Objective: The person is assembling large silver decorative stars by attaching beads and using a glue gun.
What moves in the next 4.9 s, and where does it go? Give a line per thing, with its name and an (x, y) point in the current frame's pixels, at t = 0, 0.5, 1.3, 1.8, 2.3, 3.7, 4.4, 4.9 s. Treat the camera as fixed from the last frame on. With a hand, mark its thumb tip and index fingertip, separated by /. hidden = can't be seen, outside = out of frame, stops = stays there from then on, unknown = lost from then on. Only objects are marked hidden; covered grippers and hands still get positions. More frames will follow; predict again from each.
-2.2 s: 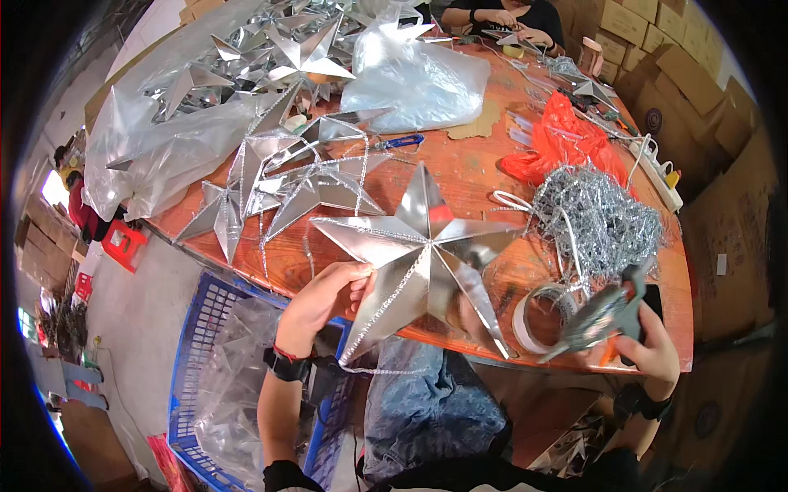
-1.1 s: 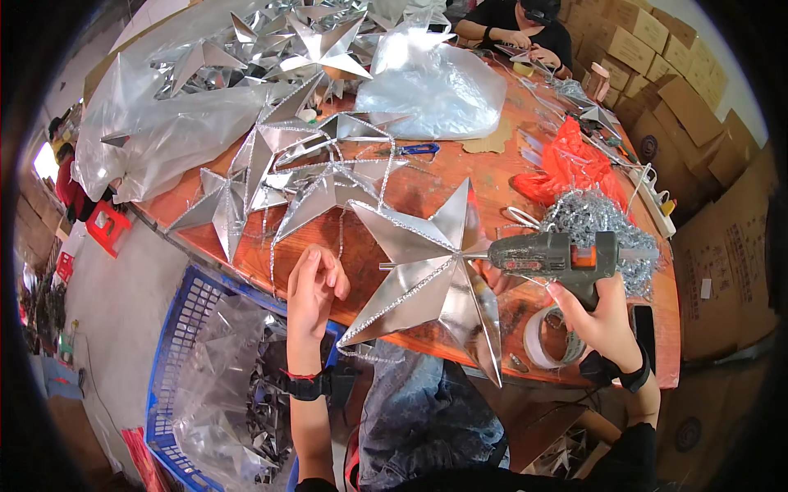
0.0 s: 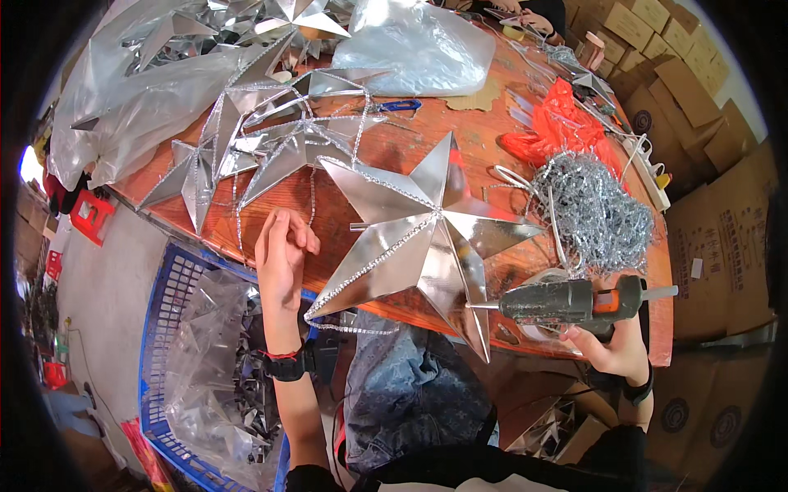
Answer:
dark green glue gun: (569, 303) (583, 352) (576, 359) (564, 291) stops
silver bead strand: hidden hidden hidden hidden hidden hidden (469, 439) (483, 424)
left hand: (280, 213)/(297, 226) (277, 212)/(295, 223) (274, 211)/(291, 223) (267, 213)/(280, 231) (267, 213)/(282, 227) (358, 315)/(284, 258) (488, 443)/(479, 410) (474, 421)/(476, 418)
right hand: (564, 338)/(578, 302) (579, 377)/(584, 346) (575, 385)/(585, 354) (589, 299)/(595, 289) (602, 210)/(596, 198) unknown

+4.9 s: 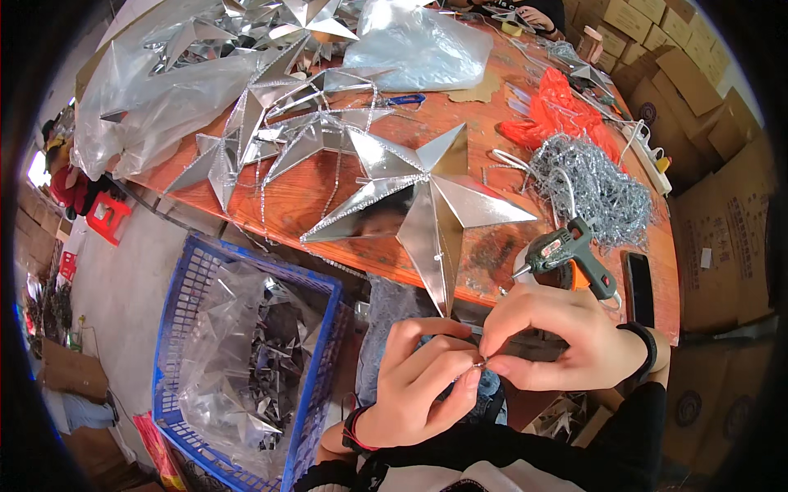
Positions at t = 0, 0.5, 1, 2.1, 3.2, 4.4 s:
large silver star: (427, 178) (427, 178) (427, 178) (427, 178) (426, 178) (417, 196)
silver bead strand: (481, 363) (477, 363) (447, 277) (440, 276) (443, 274) (353, 244)
left hand: (474, 366)/(475, 360) (473, 372)/(467, 365) (448, 407)/(442, 403) (463, 401)/(456, 404) (459, 403)/(455, 401) (413, 358)/(412, 354)
right hand: (498, 369)/(494, 350) (497, 370)/(493, 354) (461, 178)/(461, 172) (451, 181)/(455, 174) (451, 185)/(450, 178) (485, 188)/(487, 183)

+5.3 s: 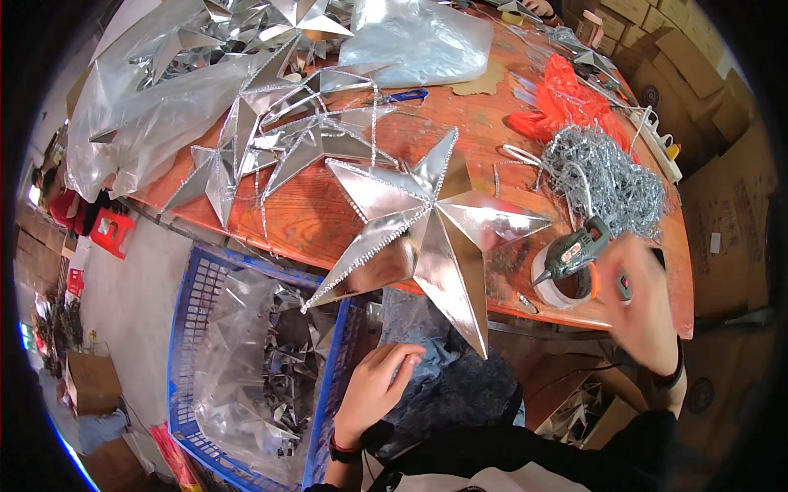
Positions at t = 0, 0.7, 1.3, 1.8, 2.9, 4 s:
dark green glue gun: (579, 251) (636, 221) (575, 209) (554, 215) (583, 290) (584, 345)
left hand: (414, 358)/(419, 352) (447, 320)/(441, 301) (460, 340)/(464, 322) (405, 334)/(411, 319) (420, 329)/(425, 323) (417, 330)/(424, 322)
right hand: (604, 272)/(617, 272) (640, 257)/(634, 251) (570, 254)/(558, 239) (552, 258)/(548, 244) (581, 322)/(582, 286) (588, 379)/(595, 345)

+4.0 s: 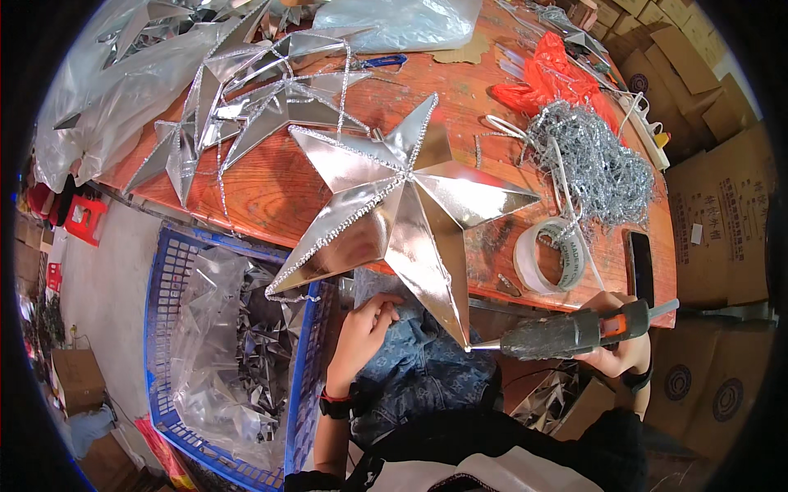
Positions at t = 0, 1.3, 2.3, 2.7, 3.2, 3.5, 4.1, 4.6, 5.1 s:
large silver star: (408, 177) (408, 177) (389, 174) (399, 171) stops
dark green glue gun: (569, 335) (554, 246) stops
silver bead strand: hidden hidden (660, 91) (707, 126) (471, 464) (471, 433) (476, 413) (479, 402) (468, 411)
left hand: (388, 311)/(395, 302) (386, 315)/(390, 302) (352, 263)/(338, 214) (296, 304)/(271, 269) outside/(464, 432) (475, 450)/(471, 437) (493, 442)/(480, 396) (478, 405)/(473, 404) (467, 412)/(463, 405)
right hand: (572, 368)/(578, 332) (605, 141)/(612, 141) (700, 70)/(699, 66) unknown

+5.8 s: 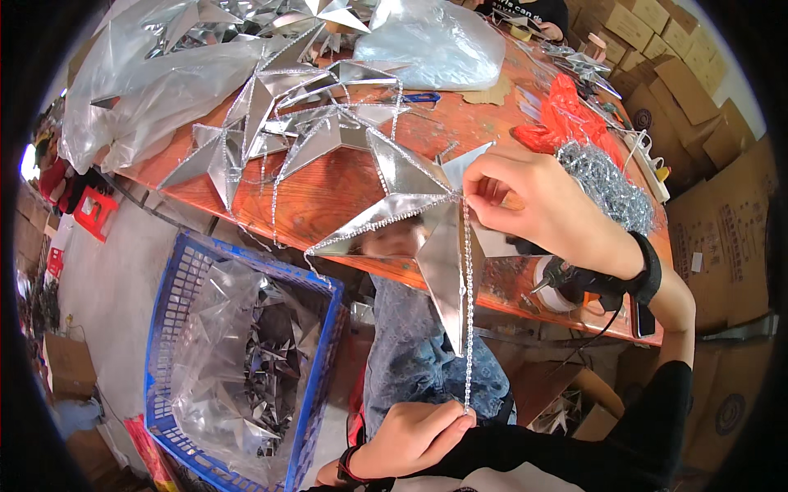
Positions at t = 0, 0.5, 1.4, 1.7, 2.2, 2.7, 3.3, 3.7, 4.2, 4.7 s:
large silver star: (453, 199) (453, 199) (451, 199) (451, 198) (449, 197) (449, 196) (449, 195) (441, 196) (432, 202) (442, 217)
dark green glue gun: (566, 273) (566, 273) (566, 273) (566, 273) (566, 273) (566, 273) (566, 273) (566, 273) (580, 262) (658, 242)
silver bead strand: (469, 301) (464, 302) (463, 301) (462, 298) (461, 296) (461, 295) (462, 291) (397, 255) stops
left hand: (466, 423)/(462, 421) (469, 418)/(464, 414) (470, 416)/(468, 413) (464, 409)/(465, 412) (456, 403)/(458, 414) (448, 402)/(452, 412) (445, 387)/(450, 395) (427, 355)/(392, 303) (468, 305)/(409, 277) (410, 309)/(372, 268)

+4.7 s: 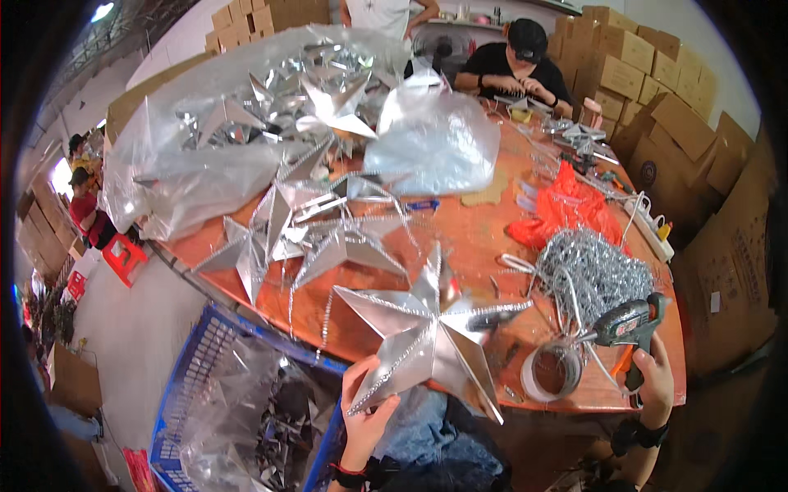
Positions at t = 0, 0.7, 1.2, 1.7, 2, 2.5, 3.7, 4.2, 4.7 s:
large silver star: (435, 319) (442, 315) (457, 316) (453, 318) (448, 316) (442, 313) (432, 306) (428, 308) (412, 316)
dark green glue gun: (628, 322) (528, 314) (531, 314) (527, 316) (541, 335) (556, 376) (579, 413) (573, 417) (562, 362)
left hand: (399, 397)/(369, 363) (353, 398)/(359, 396) (364, 401)/(376, 402) stops
right hand: (628, 356)/(627, 330) (525, 353)/(531, 325) (530, 347)/(529, 324) (531, 345)/(527, 322) (543, 369)/(549, 341) (562, 403)/(567, 367) (573, 441)/(578, 407) (574, 440)/(582, 413) (589, 357)/(591, 352)

